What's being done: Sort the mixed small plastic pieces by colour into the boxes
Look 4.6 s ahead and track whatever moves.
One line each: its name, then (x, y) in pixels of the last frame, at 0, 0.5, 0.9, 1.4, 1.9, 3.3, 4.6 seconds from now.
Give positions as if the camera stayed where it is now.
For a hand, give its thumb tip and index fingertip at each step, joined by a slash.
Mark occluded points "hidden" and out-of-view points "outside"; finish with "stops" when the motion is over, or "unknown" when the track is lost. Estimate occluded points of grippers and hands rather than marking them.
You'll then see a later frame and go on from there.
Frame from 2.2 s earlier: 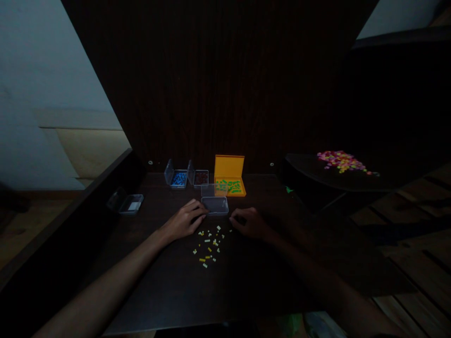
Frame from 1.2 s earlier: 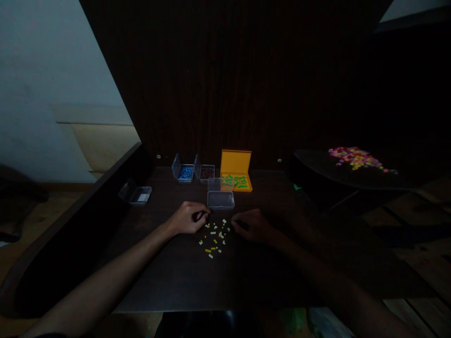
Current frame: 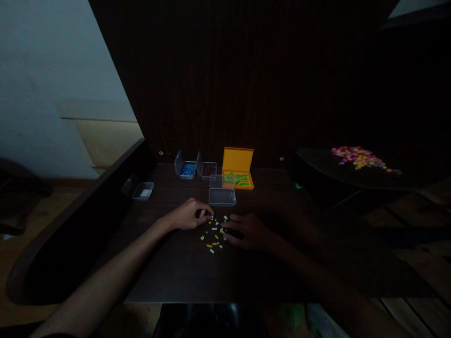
small yellow plastic pieces: (214, 242) (214, 242) (214, 242) (214, 242) (214, 242) (214, 242) (209, 232)
left hand: (210, 218)/(214, 218) (210, 222)/(208, 222) (211, 228)/(206, 224) (210, 233)/(206, 225) (210, 228)/(205, 224) (207, 233)/(203, 226) (206, 228)/(203, 226)
right hand: (226, 237)/(222, 227) (218, 247)/(214, 228) (226, 240)/(223, 232) (226, 242)/(223, 232) (227, 243)/(224, 233) (220, 255)/(213, 235) (218, 256)/(213, 230)

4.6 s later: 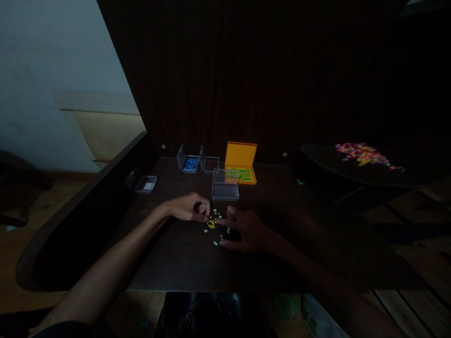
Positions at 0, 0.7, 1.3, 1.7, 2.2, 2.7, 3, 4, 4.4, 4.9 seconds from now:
small pale green plastic pieces: (220, 223) (222, 222) (223, 226) (223, 225) (222, 226) (223, 224) (225, 219) (229, 219) stops
left hand: (209, 221)/(206, 219) (216, 236)/(206, 219) (209, 247)/(210, 215) (216, 240)/(212, 213) (213, 242)/(211, 213) (214, 239)/(211, 214) (215, 209)/(209, 209) (213, 189)/(215, 179) (211, 190)/(214, 181) (212, 193)/(214, 184)
right hand: (221, 248)/(215, 223) (221, 239)/(217, 214) (222, 236)/(216, 210) (223, 237)/(220, 216) (227, 245)/(218, 228) (222, 247)/(217, 236) (228, 228)/(224, 222) (244, 218)/(240, 216) stops

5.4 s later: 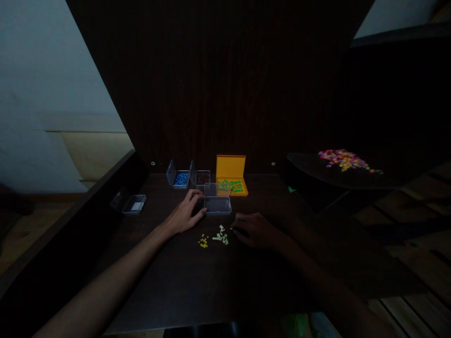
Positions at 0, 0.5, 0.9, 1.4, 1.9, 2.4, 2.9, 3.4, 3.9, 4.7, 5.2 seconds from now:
right hand: (236, 233)/(232, 230) (237, 232)/(235, 231) (240, 231)/(238, 230) (237, 231)/(235, 229) (232, 234)/(220, 225) (235, 231)/(226, 225) (236, 230)/(228, 227) (234, 231)/(227, 228) (232, 231)/(227, 229) (232, 233)/(231, 229) (236, 233)/(228, 225)

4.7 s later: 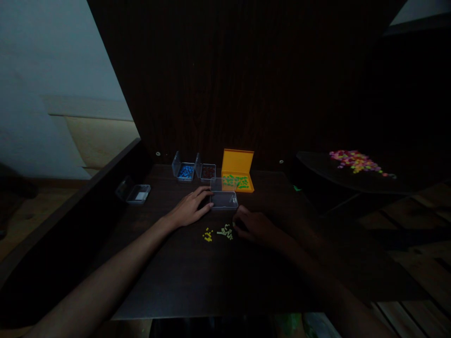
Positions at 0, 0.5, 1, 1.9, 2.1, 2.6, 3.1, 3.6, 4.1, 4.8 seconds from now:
right hand: (236, 228)/(235, 224) (240, 229)/(232, 220) (237, 228)/(230, 227) (235, 208)/(233, 209) (229, 200)/(227, 202) (229, 200)/(227, 202) (229, 201)/(229, 203) (231, 228)/(228, 228) (232, 223)/(231, 227) (235, 216)/(234, 218)

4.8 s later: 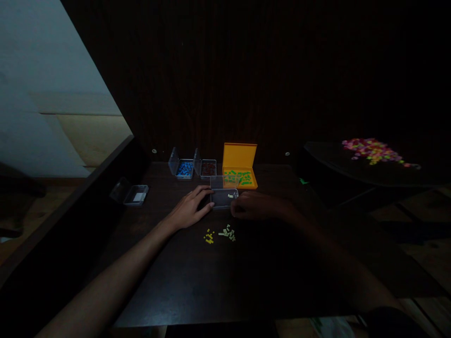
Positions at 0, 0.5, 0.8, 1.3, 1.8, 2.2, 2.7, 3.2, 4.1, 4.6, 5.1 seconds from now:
right hand: (237, 215)/(237, 217) (233, 198)/(232, 202) (233, 199)/(231, 201) (233, 209)/(228, 209) (231, 229)/(226, 230) (230, 224)/(229, 229) (227, 196)/(223, 196) (229, 198)/(220, 195) stops

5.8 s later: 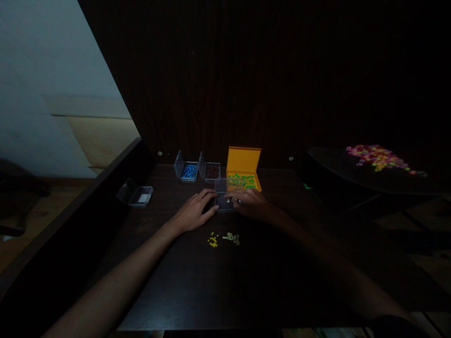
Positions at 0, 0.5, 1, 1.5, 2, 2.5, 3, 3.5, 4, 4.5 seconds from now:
right hand: (235, 202)/(224, 198) (238, 200)/(226, 196) (235, 232)/(231, 236) (235, 226)/(233, 229) (235, 226)/(234, 229) (236, 229)/(235, 231) (236, 230)/(234, 229) (238, 227)/(236, 225) (241, 224)/(238, 224) (241, 223)/(239, 224)

